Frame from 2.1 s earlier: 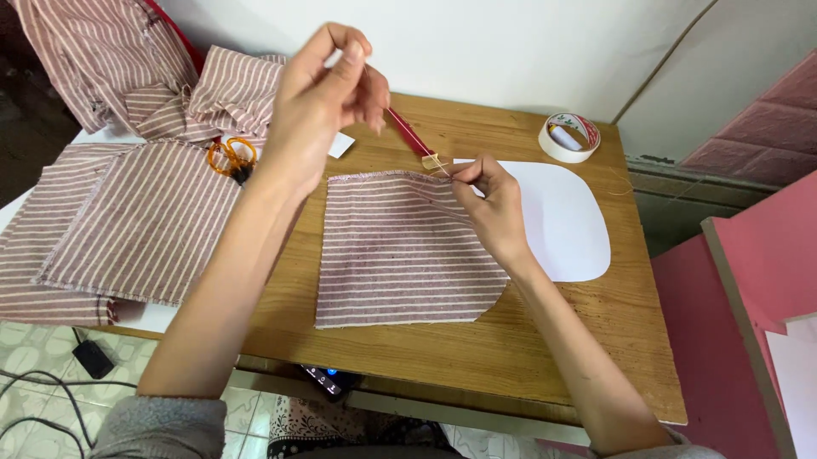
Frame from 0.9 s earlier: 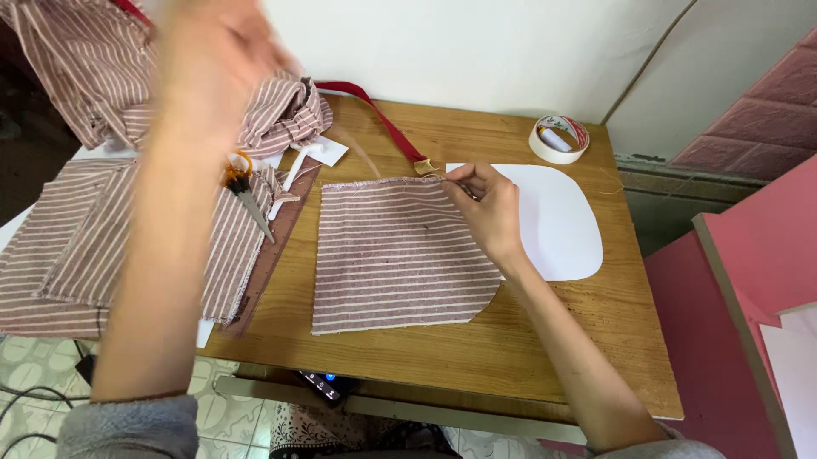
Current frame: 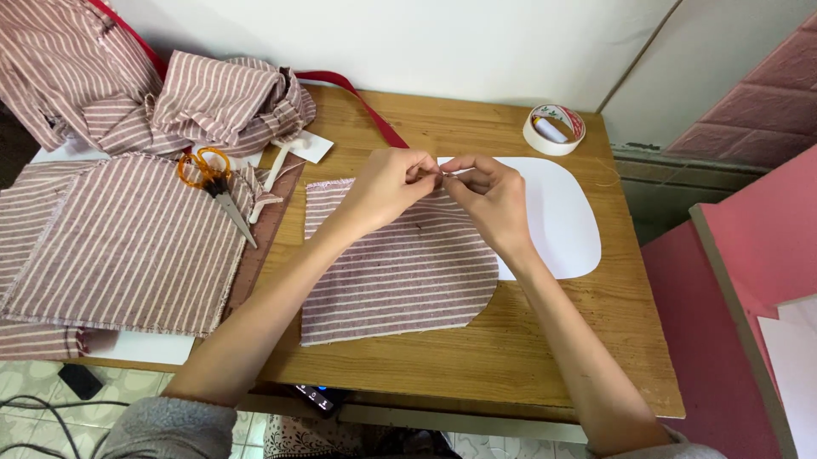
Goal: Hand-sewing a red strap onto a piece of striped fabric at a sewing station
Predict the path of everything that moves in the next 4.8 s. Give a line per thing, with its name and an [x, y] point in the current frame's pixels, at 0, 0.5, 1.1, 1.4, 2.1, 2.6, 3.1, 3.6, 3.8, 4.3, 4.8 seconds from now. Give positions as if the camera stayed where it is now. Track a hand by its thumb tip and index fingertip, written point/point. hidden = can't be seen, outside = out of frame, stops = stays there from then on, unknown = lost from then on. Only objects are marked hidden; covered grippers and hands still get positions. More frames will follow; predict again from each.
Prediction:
left hand: [439, 184]/[436, 183] [438, 184]/[433, 190] [438, 185]/[432, 185] [442, 189]/[435, 187] [442, 188]/[439, 185] [436, 185]/[429, 189] [445, 186]/[437, 183] [440, 182]/[437, 176] [437, 180]/[438, 173] [430, 168]/[434, 159] [444, 175]/[447, 184]
right hand: [445, 184]/[443, 168] [449, 188]/[445, 178] [453, 169]/[444, 165] [447, 175]/[440, 173] [442, 184]/[445, 172] [444, 187]/[445, 180] [445, 182]/[444, 176] [447, 184]/[449, 179] [446, 181]/[449, 176] [464, 170]/[464, 165] [467, 171]/[464, 166]

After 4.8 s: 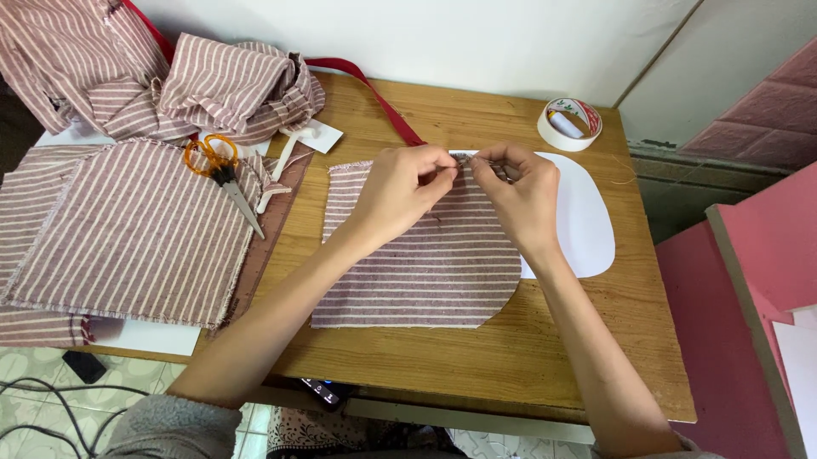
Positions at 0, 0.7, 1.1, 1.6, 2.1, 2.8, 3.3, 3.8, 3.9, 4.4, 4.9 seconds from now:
sewing needle with white thread: [457, 163] [449, 157] [446, 158] [311, 48] [308, 65] [443, 171] [453, 171] [453, 173] [453, 174] [450, 173] [441, 173]
left hand: [456, 170]/[459, 178] [443, 163]/[446, 166] [446, 154]/[444, 153] outside/[273, 16] outside [434, 175]/[441, 184] [444, 181]/[451, 183] [446, 184]/[451, 187] [445, 184]/[450, 186] [445, 183]/[449, 186] [442, 182]/[439, 195]
right hand: [480, 165]/[476, 160] [466, 168]/[466, 164] [446, 182]/[445, 177] [463, 184]/[466, 188] [455, 185]/[457, 189] [460, 177]/[460, 170] [467, 175]/[469, 167] [466, 174]/[466, 168] [465, 173]/[466, 168] [465, 176]/[465, 171] [456, 178]/[456, 170]

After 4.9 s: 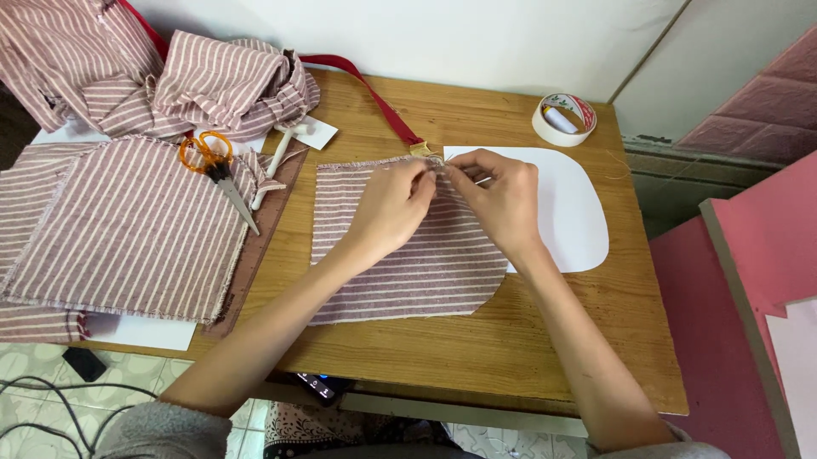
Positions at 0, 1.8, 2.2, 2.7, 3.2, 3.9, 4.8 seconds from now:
sewing needle with white thread: [434, 167] [262, 13] [434, 145] [446, 158] [445, 159] [437, 161] [387, 79]
left hand: [436, 176]/[432, 189] outside [425, 150]/[432, 148] [441, 168]/[445, 166] [440, 167]/[445, 164] [438, 168]/[437, 182] [380, 73]/[394, 81]
right hand: [450, 171]/[450, 163] [449, 170]/[455, 172] [459, 162]/[461, 155] [459, 158]/[459, 151] [457, 159]/[458, 153] [452, 168]/[455, 157] [451, 174]/[463, 177]

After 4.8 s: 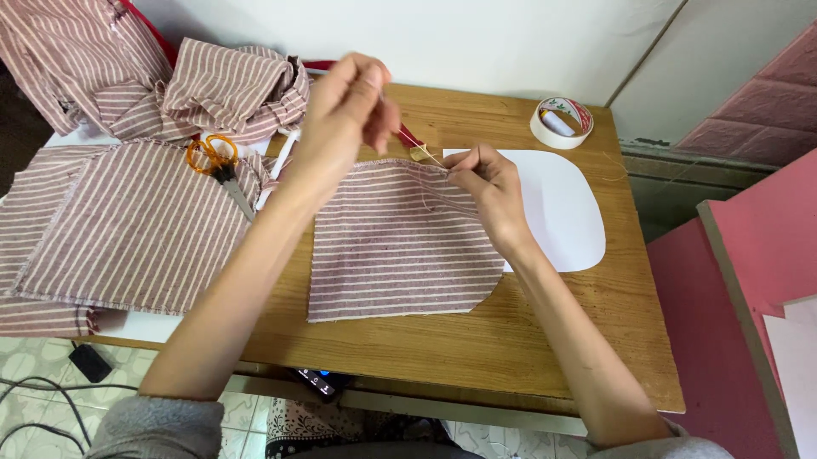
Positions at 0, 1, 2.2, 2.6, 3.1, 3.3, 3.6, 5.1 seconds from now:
sewing needle with white thread: [386, 84] [305, 51] [317, 74] [439, 164] [436, 171] [432, 172] [432, 172] [435, 154]
left hand: [378, 78]/[391, 86] [296, 21]/[310, 43] [301, 42]/[289, 57] [441, 167]/[443, 163] [432, 177]/[434, 180] [432, 171]/[421, 176] [432, 174]/[428, 178] [420, 159]/[441, 162]
right hand: [449, 176]/[460, 179] [449, 173]/[464, 180] [438, 173]/[450, 179] [448, 170]/[448, 164] [447, 180]/[442, 170] [447, 185]/[437, 178] [440, 178]/[429, 171] [466, 165]/[465, 158]

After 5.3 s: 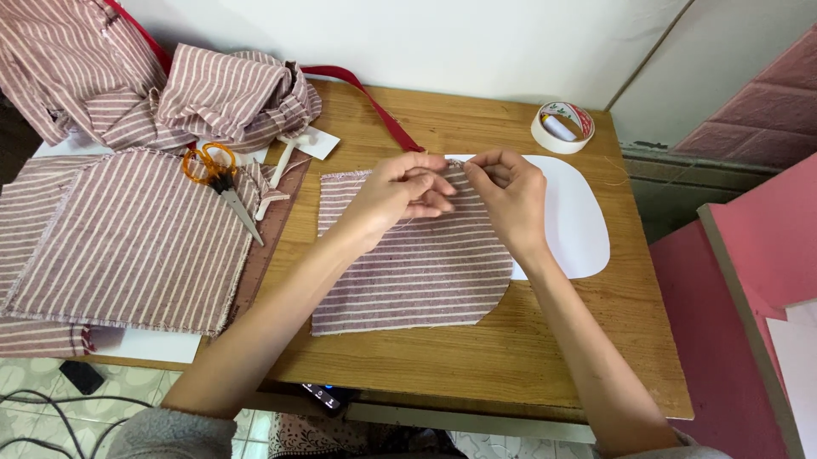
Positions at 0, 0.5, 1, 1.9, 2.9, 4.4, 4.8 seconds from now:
sewing needle with white thread: [438, 172] [450, 175] [452, 176] [450, 175] [430, 160] [234, 31] [402, 123]
left hand: [429, 178]/[447, 168] [450, 177]/[452, 180] [449, 179]/[452, 180] [447, 179]/[449, 181] [426, 155]/[427, 165] outside/[177, 17] [401, 127]/[409, 118]
right hand: [472, 169]/[472, 164] [469, 168]/[468, 162] [465, 171]/[464, 165] [461, 174]/[460, 168] [446, 178]/[445, 172] [447, 190]/[450, 192] [453, 176]/[453, 170]

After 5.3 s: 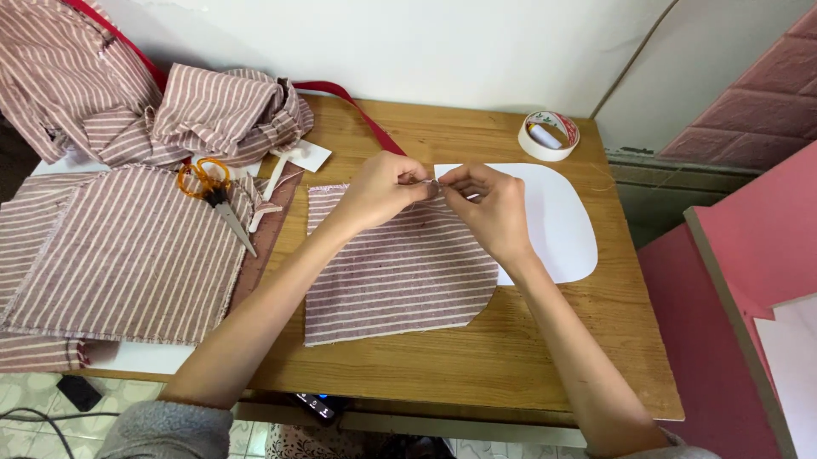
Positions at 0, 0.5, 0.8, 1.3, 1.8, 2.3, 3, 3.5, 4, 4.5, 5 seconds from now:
sewing needle with white thread: [431, 182] [429, 185] [428, 189] [431, 193] [425, 188] [432, 193] [404, 159] [400, 155] [442, 177] stops
left hand: [435, 194]/[434, 191] [431, 197]/[431, 199] [427, 200]/[431, 200] [427, 198]/[430, 203] [431, 190]/[422, 202] [429, 197]/[432, 201] [392, 166]/[404, 150] [394, 155]/[410, 150] [440, 184]/[443, 187] stops
right hand: [443, 193]/[443, 180] [439, 197]/[439, 180] [438, 196]/[440, 186] [437, 200]/[437, 194] [439, 197]/[431, 189] [439, 198]/[437, 195] [451, 186]/[453, 181] [458, 179]/[454, 180] [456, 174]/[456, 172] stops

